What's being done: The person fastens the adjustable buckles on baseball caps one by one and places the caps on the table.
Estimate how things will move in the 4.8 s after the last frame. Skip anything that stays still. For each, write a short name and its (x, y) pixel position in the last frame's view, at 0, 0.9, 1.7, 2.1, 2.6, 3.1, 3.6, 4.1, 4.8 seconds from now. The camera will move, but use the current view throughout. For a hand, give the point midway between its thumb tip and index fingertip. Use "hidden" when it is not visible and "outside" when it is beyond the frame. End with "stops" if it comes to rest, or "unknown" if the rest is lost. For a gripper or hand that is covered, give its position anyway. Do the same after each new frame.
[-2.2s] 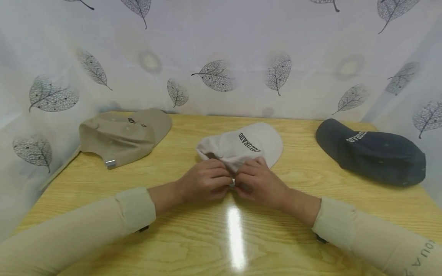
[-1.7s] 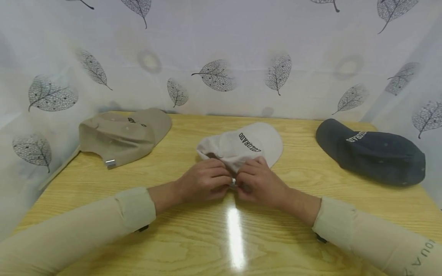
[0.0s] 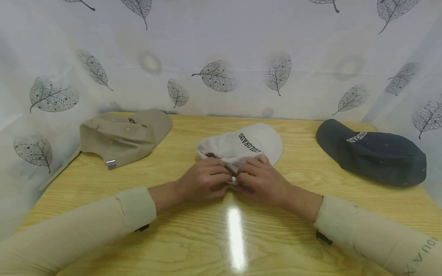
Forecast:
right hand: (236, 187) (238, 184) (245, 186) (237, 186) (235, 186) (237, 186) (239, 187) (242, 188) (232, 182)

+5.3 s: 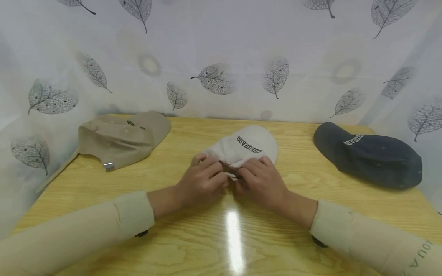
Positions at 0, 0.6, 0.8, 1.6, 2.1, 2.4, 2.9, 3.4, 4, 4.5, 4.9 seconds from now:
light gray Colorado baseball cap: (240, 151) (240, 152) (241, 152) (239, 151) (237, 149) (237, 148) (236, 143) stops
left hand: (225, 181) (220, 171) (222, 169) (223, 170) (220, 174) (222, 180) (219, 172) (223, 168) (225, 171) (222, 174) (220, 179)
right hand: (236, 176) (235, 183) (235, 182) (235, 177) (237, 180) (236, 174) (242, 161) (245, 161) (244, 162) (236, 164) (237, 159)

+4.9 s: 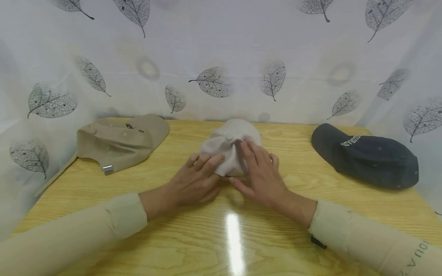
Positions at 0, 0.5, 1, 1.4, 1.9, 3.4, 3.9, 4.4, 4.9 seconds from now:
light gray Colorado baseball cap: (231, 146) (231, 148) (231, 149) (228, 150) (217, 147) (180, 142) stops
dark navy Colorado baseball cap: (367, 157) (367, 157) (367, 157) (367, 157) (367, 157) (359, 156) (326, 160) (284, 161) (255, 161)
left hand: (219, 181) (215, 168) (225, 163) (220, 169) (206, 165) (168, 157) (183, 152) (201, 151) (228, 163)
right hand: (235, 161) (239, 165) (239, 171) (259, 169) (292, 164) (373, 167) (320, 165) (270, 165) (239, 165)

